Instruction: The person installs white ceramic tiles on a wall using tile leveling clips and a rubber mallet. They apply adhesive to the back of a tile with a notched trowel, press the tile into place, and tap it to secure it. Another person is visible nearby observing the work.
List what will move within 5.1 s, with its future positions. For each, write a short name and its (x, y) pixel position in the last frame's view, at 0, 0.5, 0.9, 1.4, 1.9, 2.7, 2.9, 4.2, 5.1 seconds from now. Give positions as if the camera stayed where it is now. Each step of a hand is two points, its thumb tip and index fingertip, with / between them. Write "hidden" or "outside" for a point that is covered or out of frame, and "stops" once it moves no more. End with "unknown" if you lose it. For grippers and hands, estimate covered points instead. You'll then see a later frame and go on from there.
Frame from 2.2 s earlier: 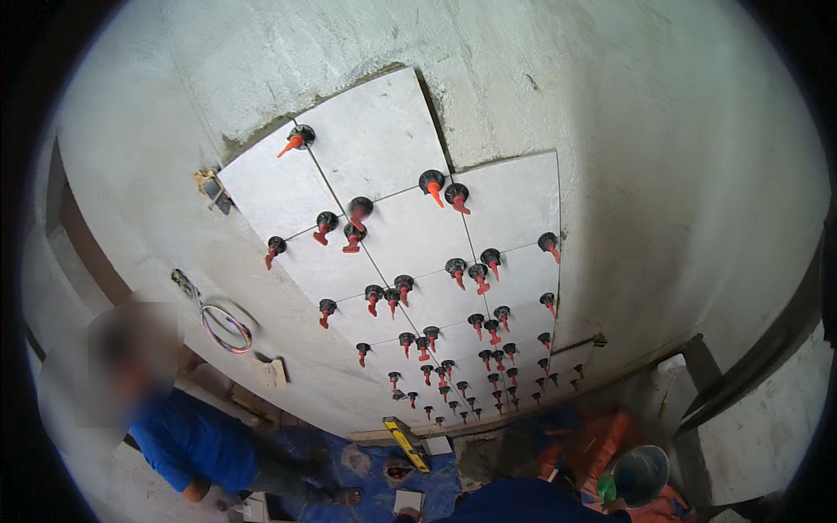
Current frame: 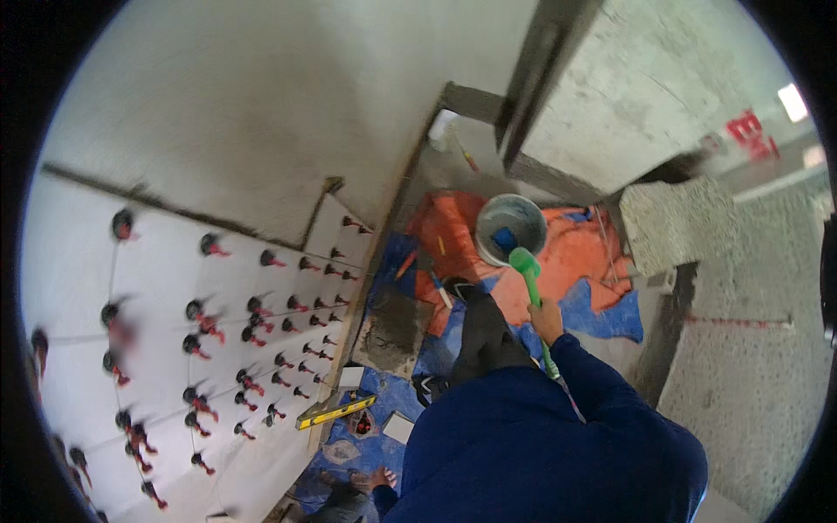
green plastic scoop: (526, 267) (599, 248) (643, 239) stops
white ceramic tile: (351, 377) (351, 377) (351, 377) (351, 377) (351, 377) (357, 380) (375, 366) (331, 379) (291, 376)
left hand: (370, 455)/(381, 454) (356, 427)/(369, 428) (382, 430)/(380, 435) (429, 413)/(429, 419) (400, 403)/(398, 404) (349, 386)/(345, 387) (366, 383)/(363, 382) (269, 385)/(276, 380) (336, 398)/(278, 381)
right hand: (524, 299)/(530, 301) (582, 276)/(585, 277) (625, 274)/(630, 269) (569, 280)/(569, 276) (457, 350)/(454, 343) (459, 352)/(457, 343) (455, 352)/(455, 344) (297, 249)/(306, 246) (307, 348)/(290, 354)

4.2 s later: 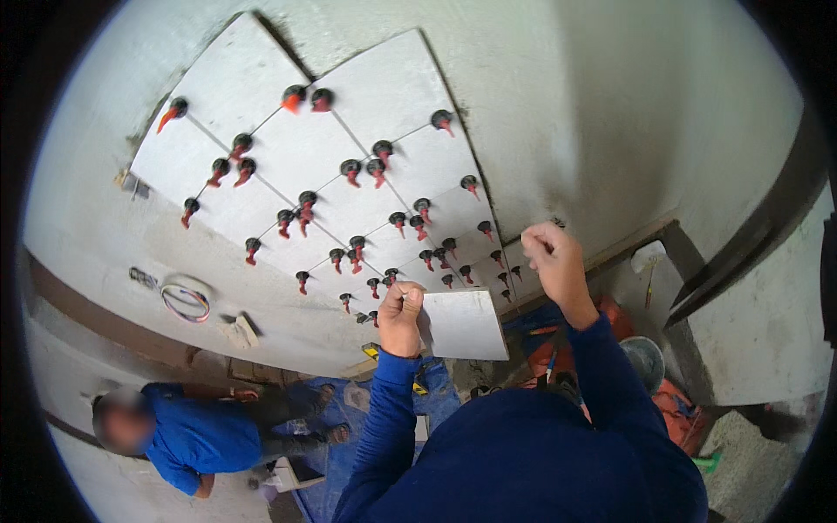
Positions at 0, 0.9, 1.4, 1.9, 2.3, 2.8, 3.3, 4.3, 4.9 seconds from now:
white ceramic tile: (463, 324) (475, 285) (458, 238) outside (355, 18) (354, 22) (348, 22) (342, 21) (349, 22)
left hand: (419, 291)/(423, 294) (477, 322)/(456, 283) (401, 305)/(396, 257) (360, 334)/(351, 318) (391, 410)/(383, 404) (399, 409)/(391, 406) (399, 407)/(391, 406) (398, 418)/(391, 419) (404, 421)/(398, 423)
right hand: (519, 239)/(523, 243) (473, 293)/(455, 288) (501, 226)/(494, 207) outside outside (388, 2)/outside (383, 5)/(396, 1) outside outside

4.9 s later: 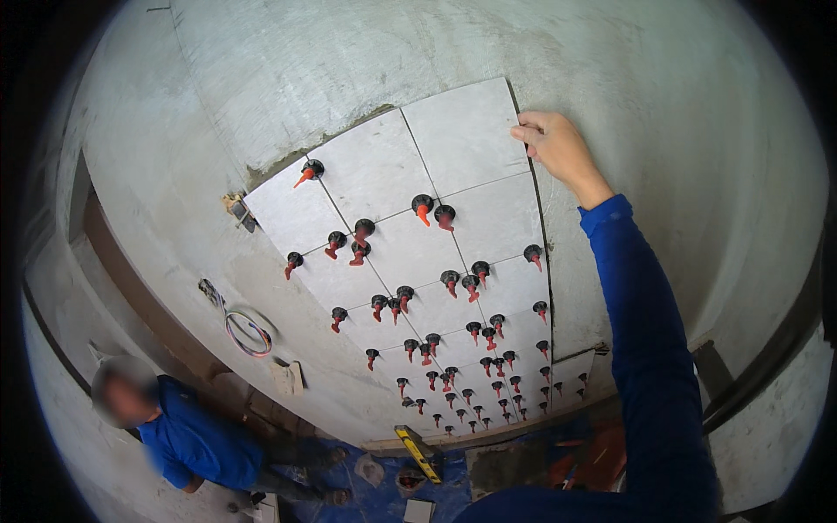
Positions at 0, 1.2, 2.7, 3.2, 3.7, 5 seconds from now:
white ceramic tile: (466, 136) (530, 458) (481, 511) (471, 513) stops
trowel with blue and white handle: (572, 475) hidden (585, 478) (539, 474) (532, 482) (528, 479)
left hand: (418, 501)/(411, 502) (531, 474)/(499, 453) (455, 511)/(480, 499) (446, 514)/(470, 500) stops
right hand: (513, 130)/(519, 132) (552, 451)/(554, 445) (569, 483)/(574, 479) (532, 478)/(530, 465) (533, 487)/(529, 475) (520, 475)/(523, 476)

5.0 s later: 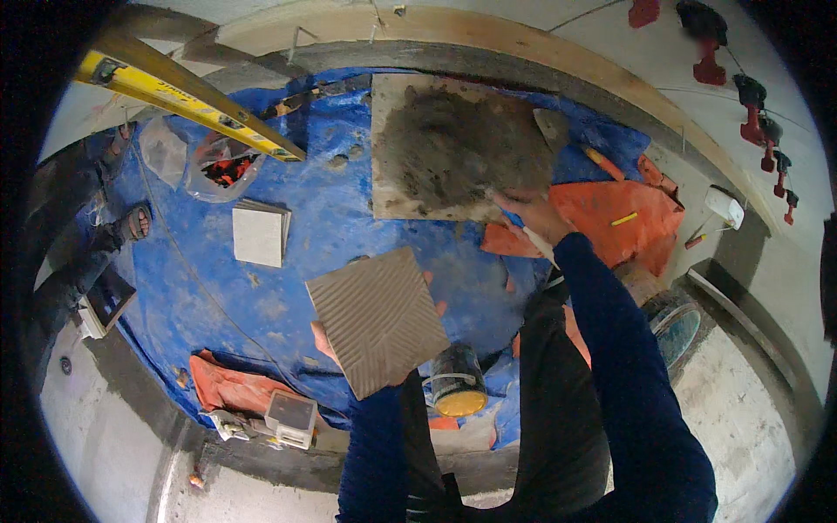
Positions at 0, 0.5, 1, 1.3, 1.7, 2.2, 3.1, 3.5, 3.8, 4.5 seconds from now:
white ceramic tile: (378, 320) (379, 315) (394, 291) (417, 291) (408, 305) (368, 321) (356, 318) (362, 318) (362, 313) (363, 309)
trowel with blue and white handle: (492, 196) (485, 190) (528, 283) (500, 285) (517, 277) (510, 138) (519, 226) (483, 235) (506, 223) (502, 221)
left hand: (305, 327)/(364, 260) (310, 317)/(370, 255) (321, 290)/(359, 244) (329, 289)/(376, 249) (321, 317)/(367, 266) (290, 352)/(324, 302) (280, 353)/(309, 303) (282, 346)/(315, 296) (285, 342)/(318, 293) (295, 340)/(320, 289)
right hand: (496, 197)/(492, 193) (489, 196)/(487, 198) (542, 310)/(541, 275) (529, 295)/(514, 275) (546, 280)/(526, 255) (522, 177)/(518, 145) (517, 237)/(517, 222) (486, 235)/(483, 232) (498, 236)/(505, 214) (505, 224)/(497, 219)

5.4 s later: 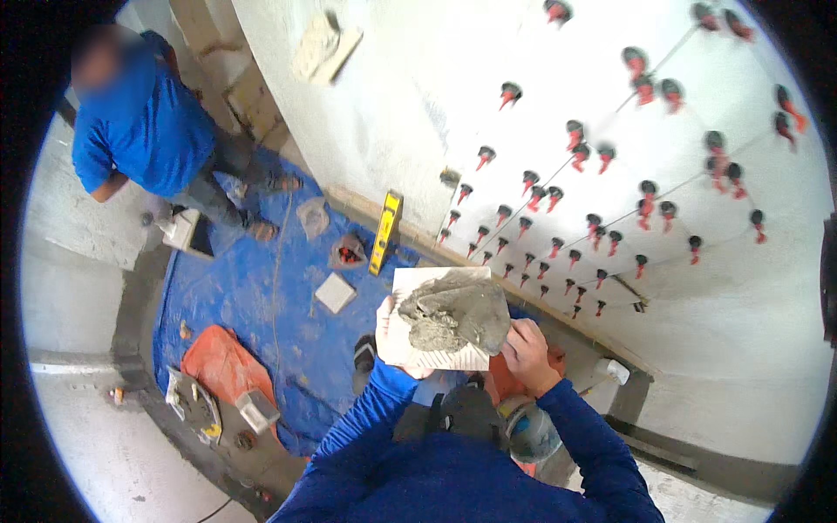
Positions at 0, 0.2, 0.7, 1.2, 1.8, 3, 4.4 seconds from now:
white ceramic tile: (439, 318) (444, 308) (426, 265) (420, 274) (422, 319) (426, 303) (426, 281)
trowel with blue and white handle: (497, 323) (554, 330) (624, 309) (528, 336) (506, 335) (551, 288) (546, 340)
left hand: (386, 297)/(428, 282) (378, 284)/(425, 264) (344, 243)/(407, 211) (366, 266)/(412, 231) (379, 309)/(407, 294) (366, 291)/(414, 271) (355, 255)/(421, 221)
right hand: (503, 342)/(502, 328) (558, 352)/(562, 339) (641, 362)/(654, 321) (559, 369)/(560, 339) (519, 372)/(522, 349) (579, 327)/(573, 296) (585, 358)/(606, 368)

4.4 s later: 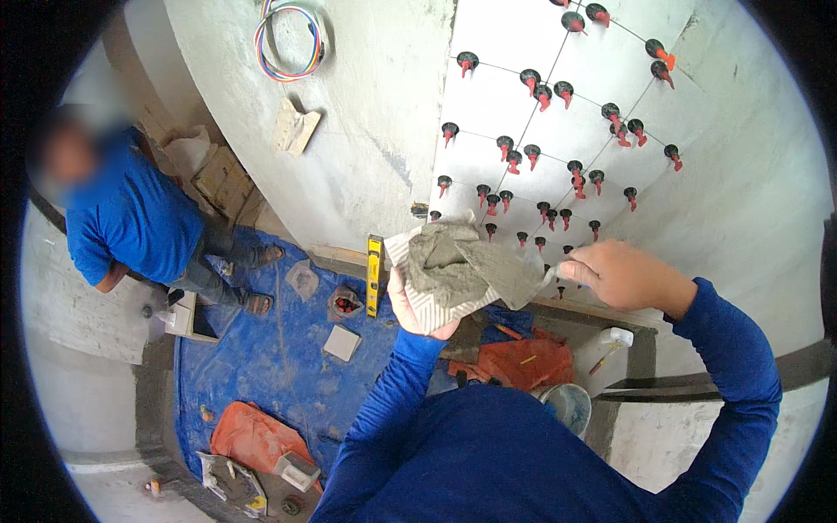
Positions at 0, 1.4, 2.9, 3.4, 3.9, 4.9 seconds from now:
white ceramic tile: (443, 272) (448, 251) (469, 273) (474, 289) (482, 303) (482, 290)
trowel with blue and white handle: (535, 275) (517, 286) (582, 298) (592, 285) (576, 298) (550, 300)
left hand: (390, 267)/(429, 233) (398, 243)/(430, 212) (416, 253)/(450, 233) (417, 267)/(454, 248) (423, 279)/(462, 261) (419, 274)/(479, 252)
right hand: (562, 273)/(582, 281) (547, 318)/(544, 301) (614, 331)/(615, 309) (616, 312)/(618, 288) (617, 304)/(609, 293) (572, 298)/(570, 314)

